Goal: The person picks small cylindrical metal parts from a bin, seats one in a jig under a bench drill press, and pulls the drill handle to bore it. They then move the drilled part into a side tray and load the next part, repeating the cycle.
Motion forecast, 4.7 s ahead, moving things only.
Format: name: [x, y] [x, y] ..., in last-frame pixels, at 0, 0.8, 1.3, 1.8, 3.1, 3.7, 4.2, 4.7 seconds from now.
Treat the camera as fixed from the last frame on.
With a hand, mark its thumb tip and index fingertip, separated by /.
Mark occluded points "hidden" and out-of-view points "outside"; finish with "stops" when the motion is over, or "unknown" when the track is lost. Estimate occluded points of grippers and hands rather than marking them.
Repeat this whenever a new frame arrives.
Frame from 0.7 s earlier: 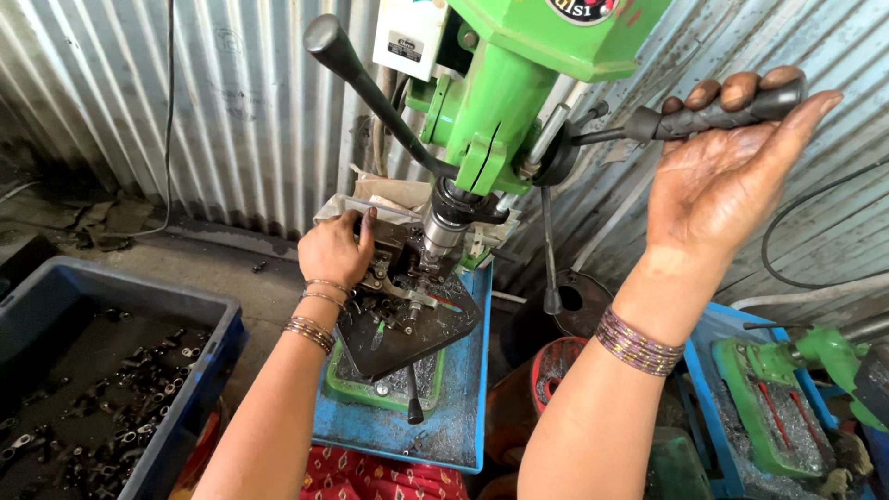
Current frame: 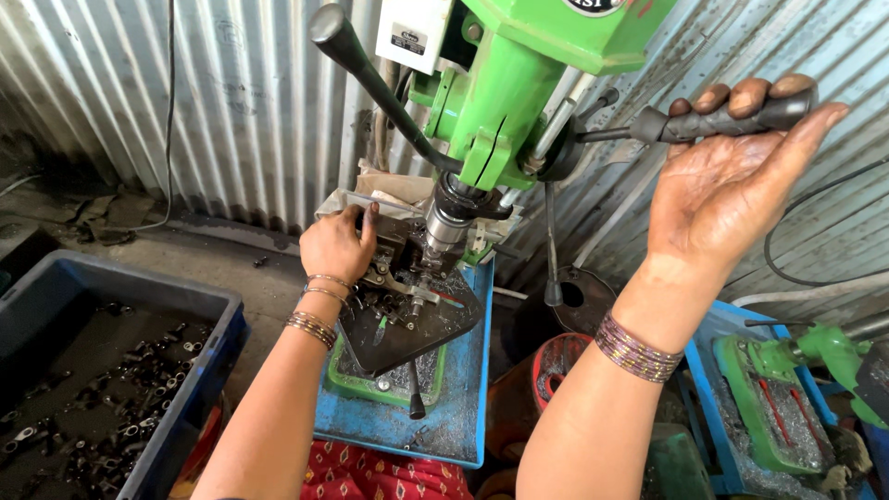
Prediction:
drill press feed handle with black grip: [720, 121] [719, 133] [701, 173] [690, 61] stops
small cylindrical metal part: hidden hidden hidden hidden hidden [427, 349] [422, 281] [428, 272]
left hand: [374, 207]/[358, 221] [373, 205]/[358, 222] [375, 214]/[354, 217] [403, 278]/[415, 267] [402, 347]/[410, 318] [433, 350]/[427, 332] [411, 282]/[403, 263] [427, 290]/[423, 278]
right hand: [833, 130]/[762, 121] [826, 144]/[761, 131] [804, 188]/[737, 177] outside/[752, 12] [805, 2]/[737, 17] [803, 2]/[736, 15] outside/[738, 13] outside/[741, 13]

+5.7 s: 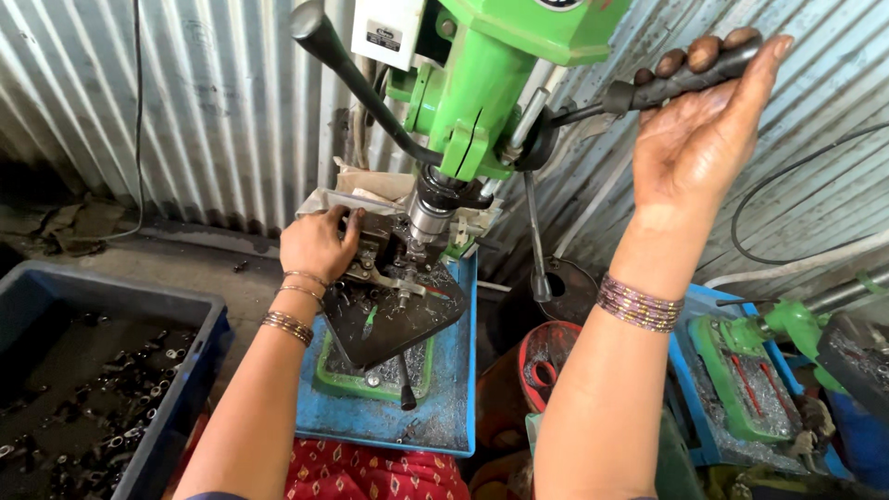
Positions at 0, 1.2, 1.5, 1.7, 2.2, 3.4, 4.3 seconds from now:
drill press feed handle with black grip: [681, 82] [675, 96] [674, 97] [674, 100] [674, 105] [675, 119] [656, 53]
metal toggle clamp lever: [375, 278] [375, 278] [375, 278] [375, 278] [375, 278] [375, 278] [349, 281]
left hand: [358, 211]/[344, 216] [357, 212]/[342, 218] [358, 212]/[342, 217] [357, 212]/[343, 216] [357, 212]/[342, 217] [357, 211]/[341, 218] [374, 277]/[371, 256]
right hand: [791, 52]/[728, 58] [780, 82]/[724, 76] [778, 89]/[723, 81] [778, 91]/[723, 83] [777, 99]/[722, 90] [778, 121]/[717, 110] outside/[705, 11]

